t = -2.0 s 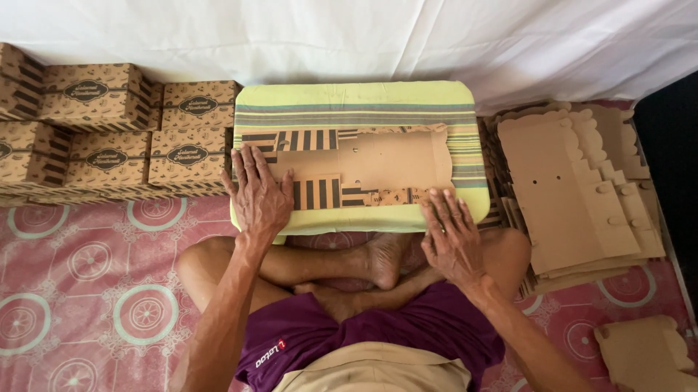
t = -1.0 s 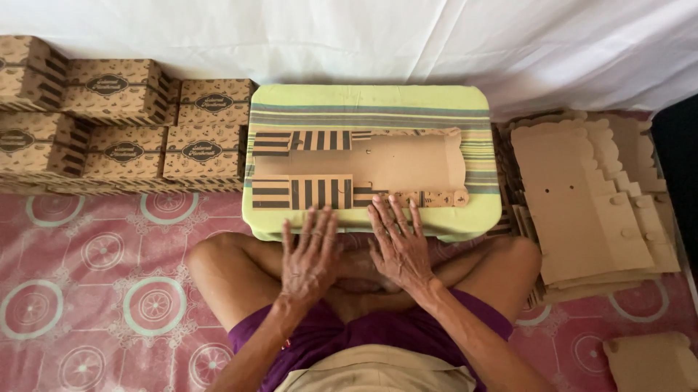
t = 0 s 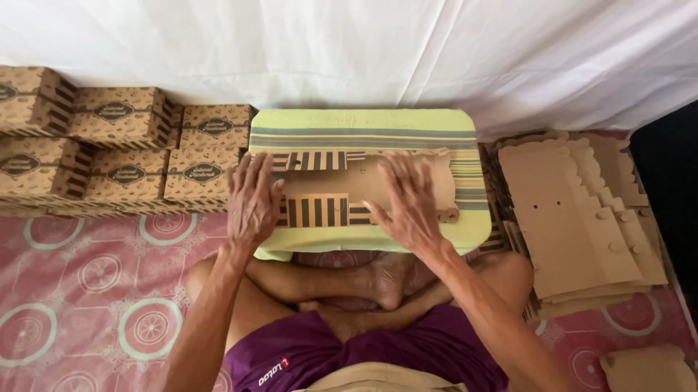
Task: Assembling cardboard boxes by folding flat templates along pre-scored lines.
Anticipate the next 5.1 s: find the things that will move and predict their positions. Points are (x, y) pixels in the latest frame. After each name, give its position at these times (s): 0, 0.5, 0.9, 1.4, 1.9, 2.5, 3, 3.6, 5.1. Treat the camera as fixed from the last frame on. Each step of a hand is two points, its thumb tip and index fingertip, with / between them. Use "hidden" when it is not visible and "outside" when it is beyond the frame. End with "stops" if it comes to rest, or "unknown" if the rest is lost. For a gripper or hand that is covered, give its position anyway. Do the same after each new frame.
left hand: (284, 179)/(272, 155) (282, 183)/(279, 157) (287, 176)/(287, 152) (289, 177)/(287, 150) (293, 178)/(289, 151) (291, 180)/(288, 152) (293, 171)/(285, 144) (288, 173)/(283, 146) (277, 175)/(270, 155)
right hand: (366, 200)/(379, 160) (366, 188)/(363, 160) (356, 186)/(354, 172) (359, 190)/(342, 171) (354, 181)/(342, 162) (354, 175)/(348, 158) (356, 177)/(348, 153) (358, 188)/(352, 165) (451, 145)/(450, 143)

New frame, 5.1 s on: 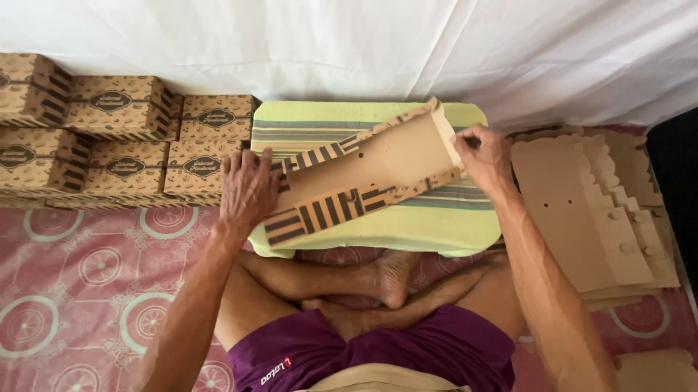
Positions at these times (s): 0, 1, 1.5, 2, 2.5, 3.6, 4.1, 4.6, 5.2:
brown cardboard box template with striped flaps: (358, 174) (340, 132) (340, 131) (345, 131) (344, 131) (348, 130) (347, 134) (354, 138) (352, 138)
left hand: (277, 171)/(269, 150) (294, 187)/(284, 174) (311, 182)/(300, 180) (310, 184)/(300, 182) (311, 184)/(298, 174) (312, 189)/(297, 173) (317, 207)/(298, 196) (342, 243)/(332, 220) (336, 222)/(340, 192)
right hand: (458, 141)/(456, 138) (362, 32)/(364, 40) (357, 101)/(364, 99) (346, 157)/(371, 116) (346, 148)/(360, 123) (381, 182)/(390, 163) (391, 181)/(395, 191) (404, 196)/(403, 173) (380, 228)/(401, 174)

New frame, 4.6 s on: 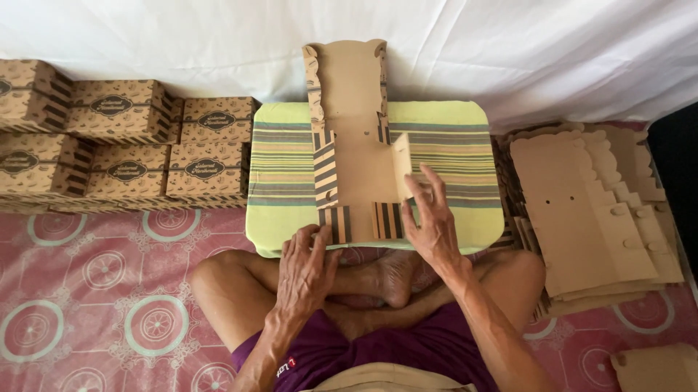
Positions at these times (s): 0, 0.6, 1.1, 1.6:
left hand: (343, 250)/(333, 227) (337, 229)/(340, 199) (334, 218)/(328, 206) (318, 194)/(312, 183)
right hand: (407, 201)/(405, 177) (382, 234)/(402, 178) (390, 211)/(410, 169) (400, 175)/(405, 166)

